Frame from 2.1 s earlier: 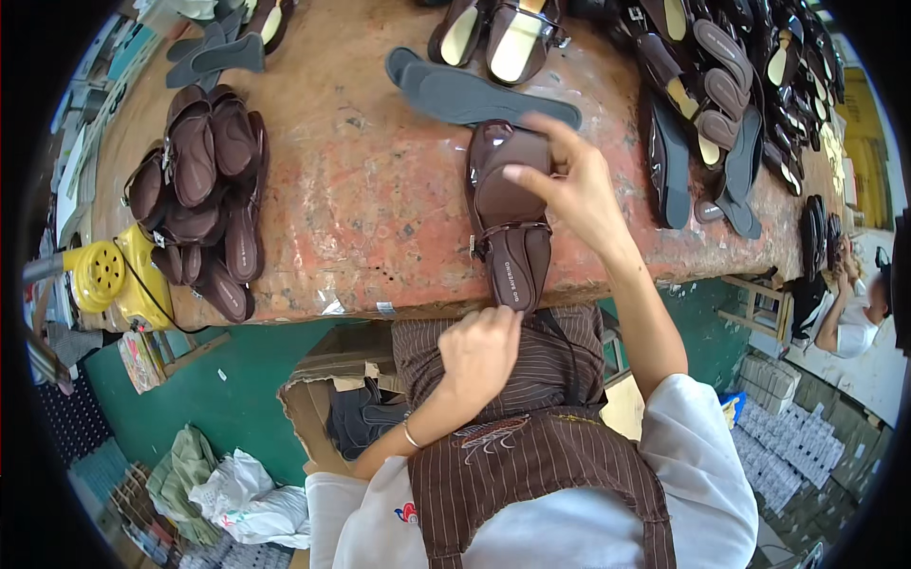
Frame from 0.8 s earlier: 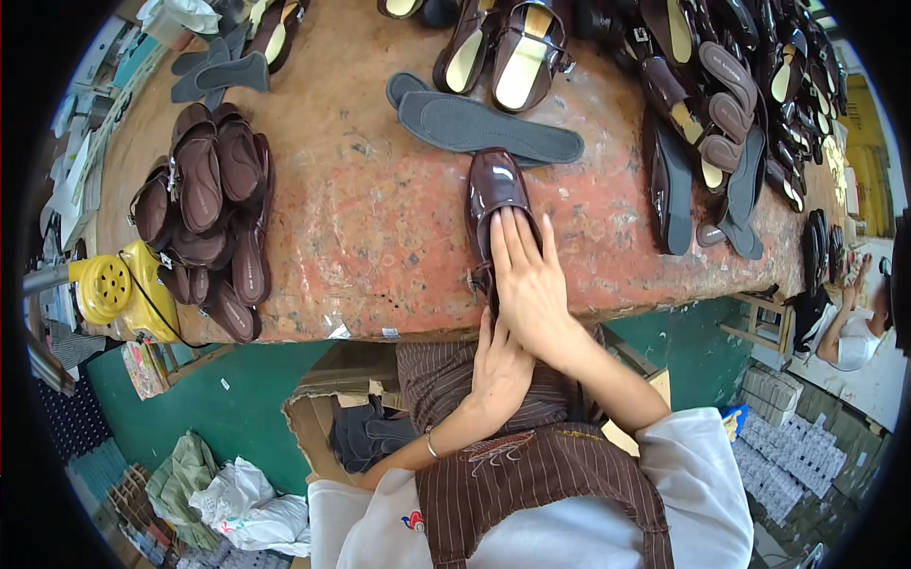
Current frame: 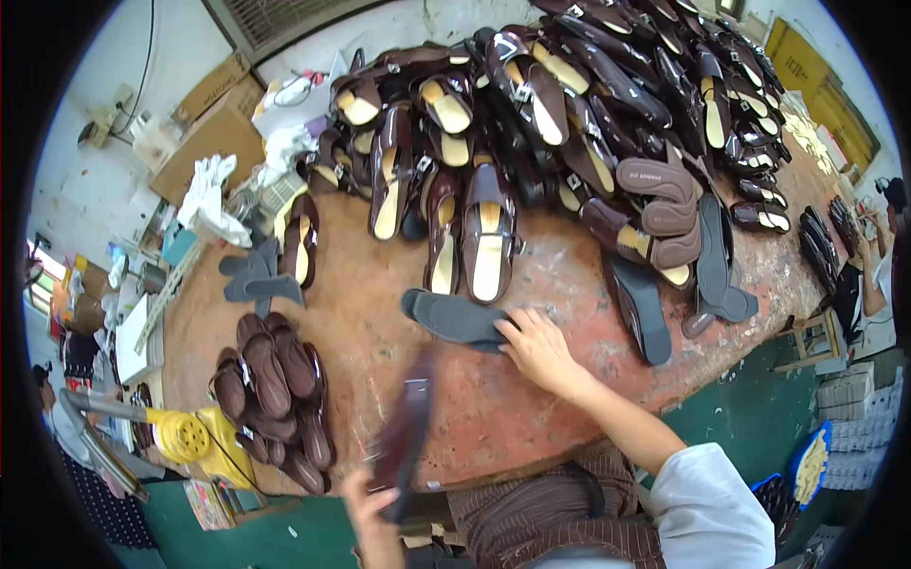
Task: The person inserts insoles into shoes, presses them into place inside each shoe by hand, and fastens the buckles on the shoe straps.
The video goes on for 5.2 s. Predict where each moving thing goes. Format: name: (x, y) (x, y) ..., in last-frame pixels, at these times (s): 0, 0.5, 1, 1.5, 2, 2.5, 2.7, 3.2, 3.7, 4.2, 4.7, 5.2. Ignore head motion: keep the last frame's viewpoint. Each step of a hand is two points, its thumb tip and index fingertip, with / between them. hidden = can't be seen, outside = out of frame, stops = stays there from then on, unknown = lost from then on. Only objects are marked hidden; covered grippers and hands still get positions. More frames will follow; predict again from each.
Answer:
brown patent buckle shoe: (403, 434) (230, 380) stops
brown patent buckle shoe: (527, 85) (527, 85) (512, 153) (467, 453) (462, 459) (461, 460) (461, 458) (469, 455) (479, 404) stops
brown insole with grey underside: (467, 320) (616, 240) (674, 392) (531, 439) (475, 451) (473, 453) (475, 453) (481, 447) (487, 430) (499, 413) stops
left hand: (396, 496)/(375, 469) (379, 250)/(352, 219) (486, 165)/(479, 158) (426, 463)/(403, 444) (439, 475)/(411, 462) (436, 467)/(417, 463) (429, 463)/(419, 459) (407, 458)/(410, 460) (535, 479)/(522, 465) (541, 477)/(524, 449) (539, 477)/(528, 449) (538, 471)/(521, 446)
right hand: (505, 349)/(502, 323) (598, 313)/(608, 261) (683, 357)/(661, 330) (557, 449)/(534, 425) (460, 463)/(469, 460) (459, 466)/(462, 462) (470, 478)/(436, 470) (486, 470)/(455, 462) (506, 434)/(498, 416) (503, 419)/(481, 400) (494, 420)/(484, 380) (492, 419)/(475, 390)

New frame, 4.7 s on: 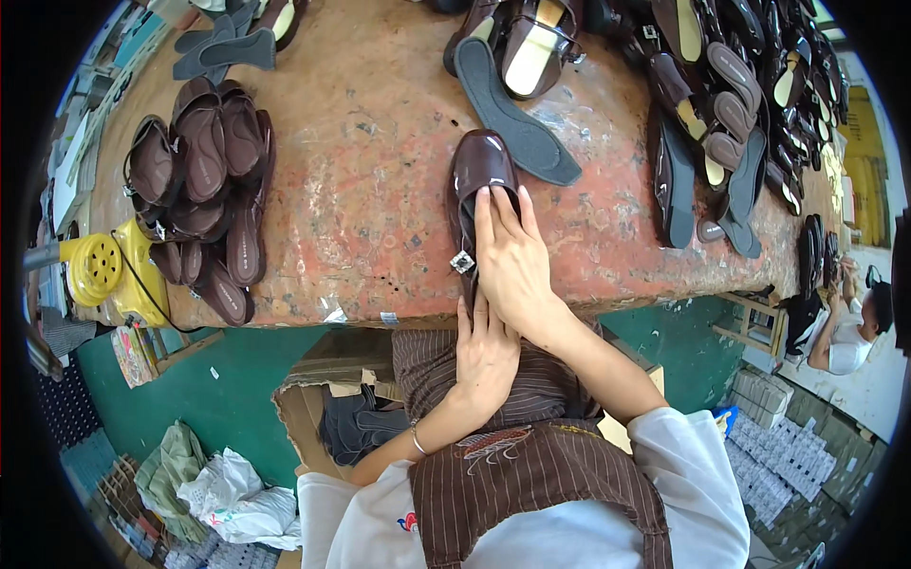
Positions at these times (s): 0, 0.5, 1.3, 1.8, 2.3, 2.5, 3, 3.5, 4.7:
brown patent buckle shoe: (481, 213) (478, 211) (471, 200) (418, 211) (334, 173) (333, 177) (162, 170) (150, 139) (157, 113)
brown insole with grey underside: (511, 115) (511, 115) (511, 115) (488, 108) (500, 135) (512, 138) (509, 148) (579, 169) (574, 182)
left hand: (511, 331)/(507, 293) (512, 325)/(503, 286) (511, 329)/(502, 286) (392, 263)/(400, 229) (288, 262)/(314, 221) (277, 272)/(316, 216) (142, 281)/(153, 225) (177, 175)/(158, 167) (610, 6)/outside
right hand: (485, 244)/(491, 186) (484, 240)/(473, 197) (463, 213)/(471, 200) (524, 144)/(532, 119) (519, 195)/(538, 143) (521, 201)/(547, 147) (527, 194)/(548, 146) (577, 182)/(576, 172) (573, 191)/(567, 163)

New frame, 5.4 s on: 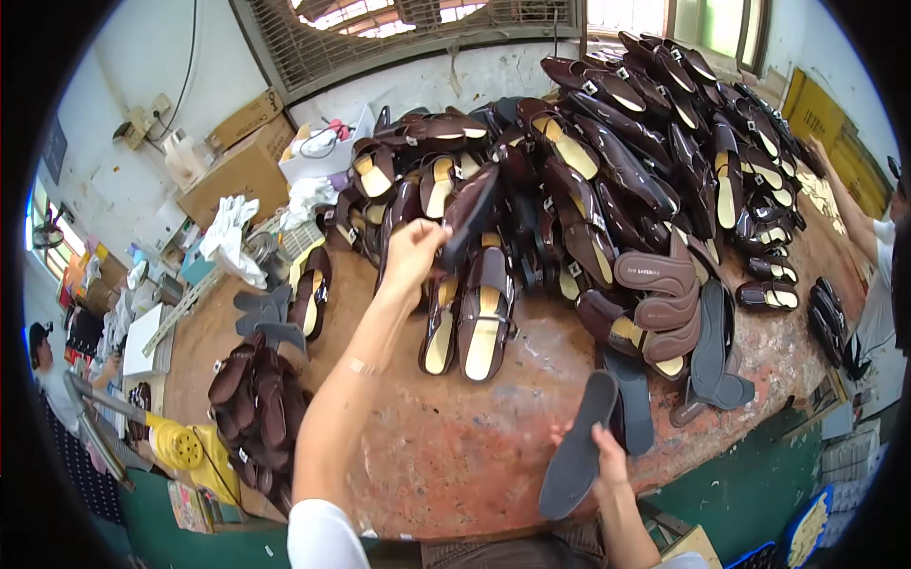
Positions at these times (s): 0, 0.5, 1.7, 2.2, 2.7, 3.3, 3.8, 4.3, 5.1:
brown patent buckle shoe: (467, 216) (459, 488) (445, 500) (461, 491) (482, 459) (479, 450) (467, 444) (461, 436) (257, 396)
brown insole with grey underside: (578, 447) (544, 465) (493, 491) (492, 482) (500, 483) (497, 461) hidden hidden (259, 406)
left hand: (448, 229)/(447, 239) (421, 523)/(414, 519) (421, 500)/(416, 491) (408, 495)/(411, 497) (509, 537)/(500, 511) (509, 528)/(506, 504) (503, 526)/(497, 507) (500, 515)/(491, 493) (468, 377)/(449, 350)
right hand: (595, 424)/(573, 418) (565, 482)/(558, 455) (462, 518)/(430, 507) (481, 508)/(466, 498) (506, 516)/(489, 498) (480, 469)/(476, 437) (466, 479)/(468, 454) (467, 454)/(471, 443) (720, 339)/(723, 299)

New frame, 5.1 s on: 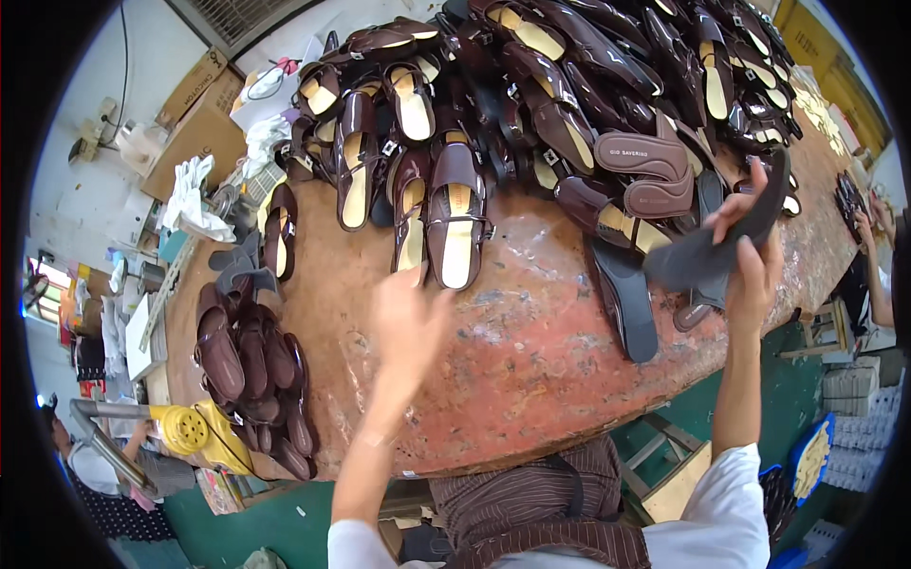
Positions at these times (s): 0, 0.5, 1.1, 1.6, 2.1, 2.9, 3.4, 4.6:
brown patent buckle shoe: (457, 213) (453, 403) (444, 433) (446, 436) (449, 433) (478, 392) (478, 383) (465, 373)
brown insole with grey underside: (723, 235) (548, 388) (476, 417) (487, 421) (487, 418) (504, 425) (500, 391) hidden
left hand: (447, 293)/(421, 265) (433, 445)/(436, 434) (413, 456)/(388, 435) (412, 444)/(401, 435) (395, 433)/(398, 435) (525, 473)/(521, 446) (519, 468)/(519, 441) (514, 466)/(512, 446)
right hand: (730, 234)/(728, 189) (564, 416)/(550, 376) (450, 452)/(431, 446) (454, 450)/(433, 442) (456, 455)/(431, 443) (494, 453)/(476, 429) (481, 402)/(470, 369) (455, 393)/(464, 386)

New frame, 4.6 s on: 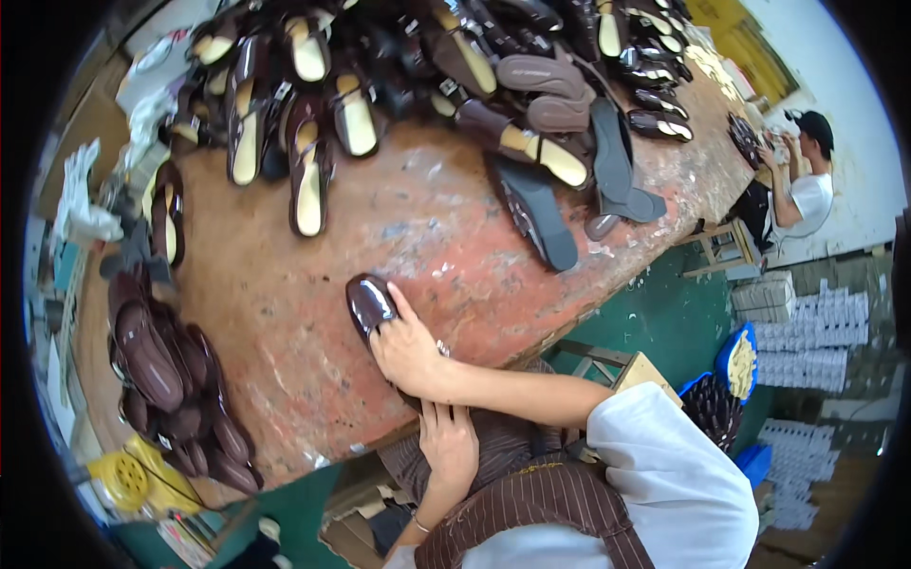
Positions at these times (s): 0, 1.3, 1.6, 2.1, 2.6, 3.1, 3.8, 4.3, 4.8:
brown patent buckle shoe: (382, 327) (202, 313) stops
brown patent buckle shoe: (534, 211) (503, 213) (347, 250) (325, 232) stops
brown patent buckle shoe: (520, 142) (520, 142) (520, 142) (484, 175) (442, 235) (400, 366) (390, 371) (385, 377) (389, 380)
brown insole with grey underside: hidden (622, 117) (581, 212) (554, 256) (560, 247) (600, 358) (462, 327) (409, 366) (417, 367)
left hand: (462, 409)/(454, 389) (539, 269)/(541, 245) (301, 318)/(300, 295) (507, 209)/(466, 193) (402, 281)/(399, 255) (348, 400)/(352, 376) (372, 408)/(331, 393) (377, 408)/(344, 395) (367, 400)/(353, 394)
right hand: (379, 346)/(386, 337) (637, 101)/(608, 76) (603, 171)/(568, 170) (560, 216)/(537, 233) (562, 222)/(543, 208) (600, 360)/(585, 369) (463, 358)/(438, 351) (408, 397)/(387, 395) (418, 396)/(384, 393)

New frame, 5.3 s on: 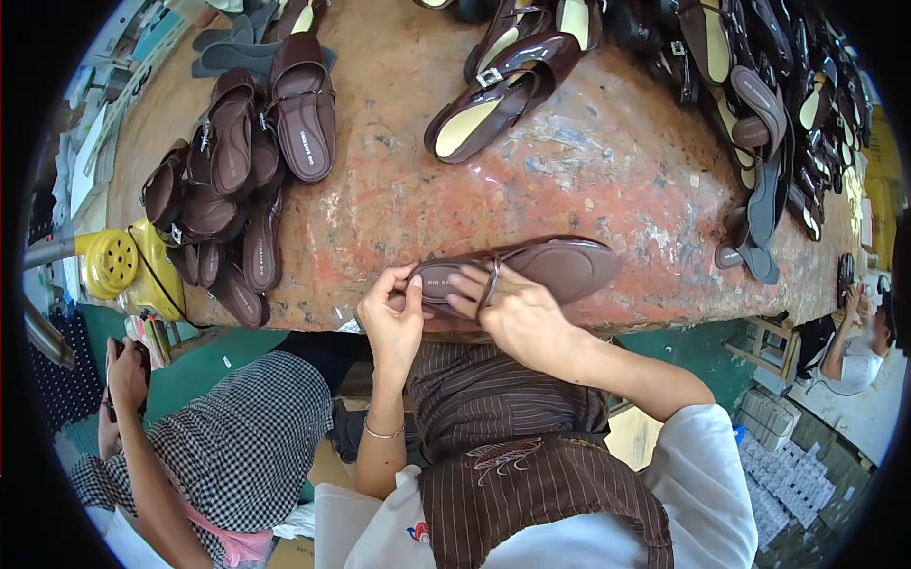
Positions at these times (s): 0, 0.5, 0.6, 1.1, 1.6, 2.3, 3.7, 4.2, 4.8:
brown patent buckle shoe: (501, 97) (501, 97) (501, 97) (501, 97) (501, 97) (501, 97) (500, 283) (485, 285) (489, 288)
brown patent buckle shoe: (505, 282) (514, 230) (522, 229) (516, 205) (522, 207) (493, 190) (356, 68) stops
brown insole with grey underside: (514, 277) (505, 216) (513, 218) (504, 218) (521, 210) hidden hidden (364, 75) (364, 75)
brown insole with grey underside: hidden hidden hidden hidden hidden hidden (591, 268) (532, 283) (494, 288)
left hand: (416, 277)/(417, 268) (498, 313)/(488, 325) (505, 318)/(492, 333) (543, 322)/(540, 287) (546, 325)/(542, 290) (533, 326)/(531, 289) (449, 263)/(443, 246) (440, 310)/(394, 275) (427, 298)/(404, 276)
right hand: (485, 318)/(459, 296) (549, 190)/(554, 158) (535, 196)/(540, 160) (529, 226)/(510, 193) (530, 265)/(531, 214) (495, 203)/(496, 176) (623, 294)/(621, 254) (525, 300)/(511, 283) (482, 303)/(472, 286)

